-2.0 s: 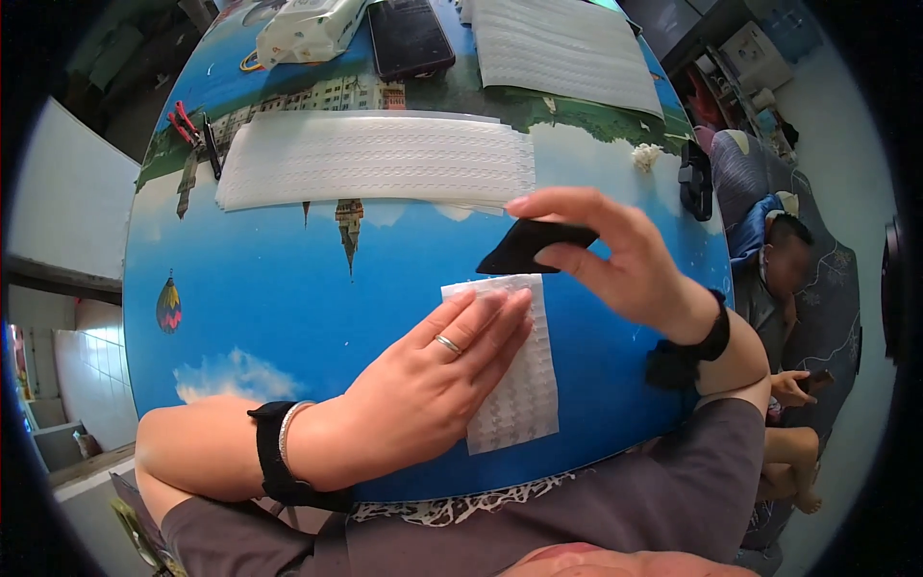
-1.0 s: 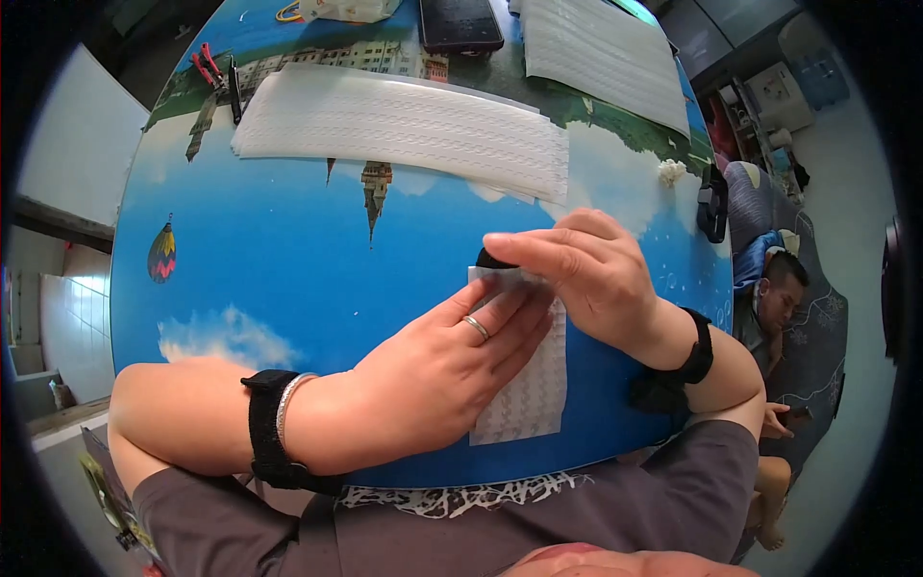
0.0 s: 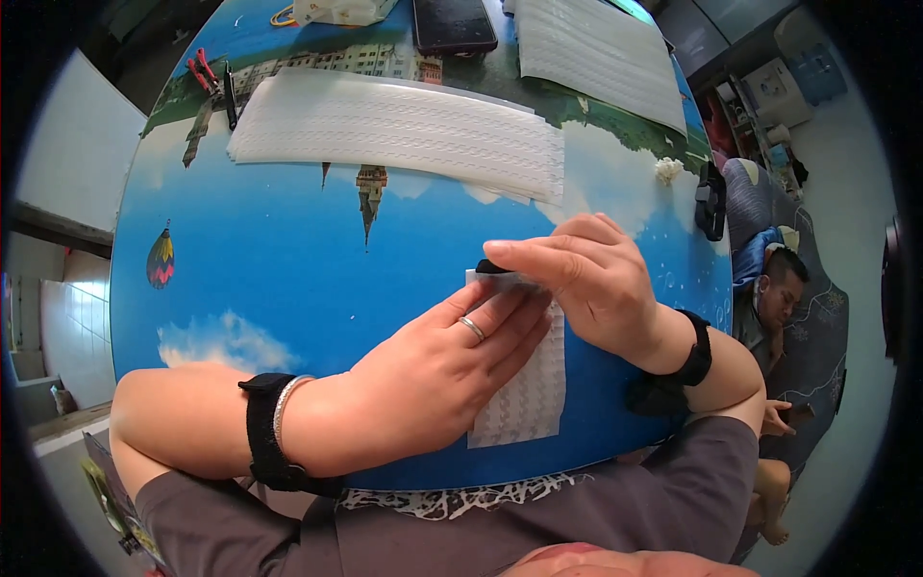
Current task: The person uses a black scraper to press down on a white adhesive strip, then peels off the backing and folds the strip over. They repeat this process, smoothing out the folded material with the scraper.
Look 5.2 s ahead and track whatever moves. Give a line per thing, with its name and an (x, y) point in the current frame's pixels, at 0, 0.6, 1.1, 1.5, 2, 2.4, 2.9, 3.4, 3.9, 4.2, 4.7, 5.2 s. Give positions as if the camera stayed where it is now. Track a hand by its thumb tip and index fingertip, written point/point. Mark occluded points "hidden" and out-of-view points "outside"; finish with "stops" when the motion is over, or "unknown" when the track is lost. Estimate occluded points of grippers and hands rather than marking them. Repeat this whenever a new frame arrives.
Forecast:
black scraper: (495, 267) (526, 256) (541, 241) (596, 179) (597, 398) (598, 399) (558, 242) (527, 251) (486, 267) (498, 260) (522, 246) (510, 263)
left hand: (476, 385)/(542, 318) (470, 376)/(531, 315) (465, 373)/(525, 313) (469, 365)/(530, 305) (482, 379)/(537, 318) (478, 387)/(530, 326) (468, 376)/(533, 314) (475, 380)/(534, 317) (480, 382)/(537, 318) (480, 382)/(540, 318) (473, 381)/(537, 318) (466, 381)/(532, 318)
right hand: (532, 272)/(499, 245) (546, 262)/(513, 229) (545, 247)/(524, 191) (595, 196)/(577, 139) (604, 421)/(582, 415) (604, 421)/(585, 418) (558, 244)/(544, 204) (533, 264)/(506, 227) (524, 280)/(489, 256) (533, 274)/(489, 257) (528, 262)/(496, 235) (541, 264)/(510, 241)

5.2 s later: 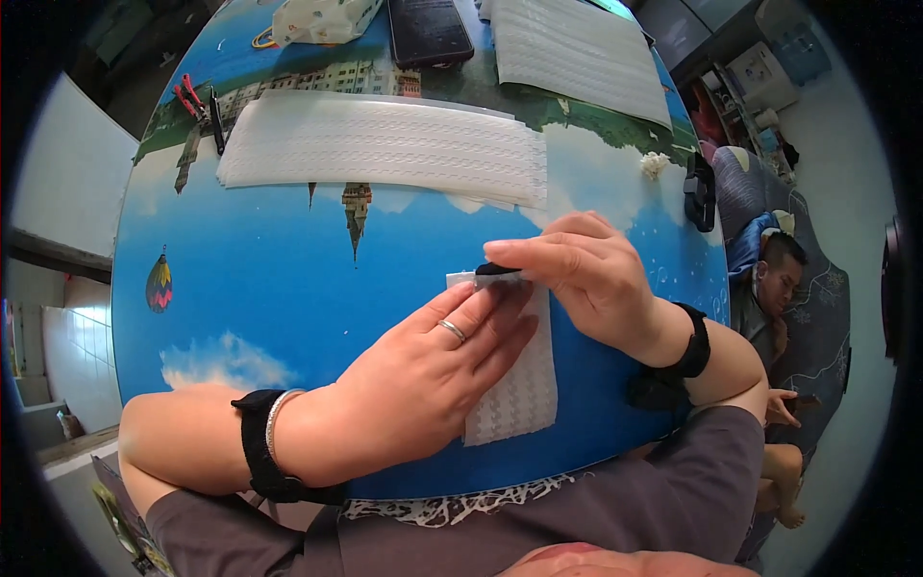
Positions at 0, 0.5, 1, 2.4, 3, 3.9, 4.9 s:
black scraper: (498, 268) (530, 237) (550, 212) (595, 398) (598, 386) (526, 232) (522, 231)
right hand: (530, 267)/(496, 246) (529, 246)/(513, 194) (549, 228)/(539, 160) (602, 420)/(586, 413) (604, 410)/(587, 406) (525, 256)/(494, 216) (523, 247)/(498, 200)

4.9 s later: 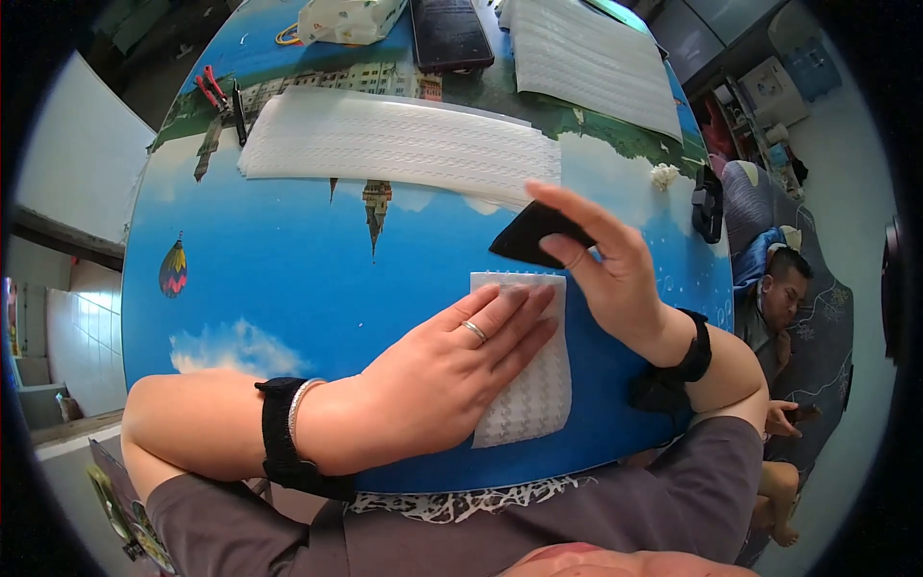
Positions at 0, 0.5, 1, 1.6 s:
black scraper: (539, 235) (506, 268) (548, 236) (552, 231)
left hand: (490, 383)/(544, 321) (487, 381)/(543, 321) (474, 373)/(535, 316) (475, 371)/(534, 312)
right hand: (538, 251)/(518, 204) (544, 266)/(508, 238) (546, 256)/(521, 214) (552, 240)/(535, 193)

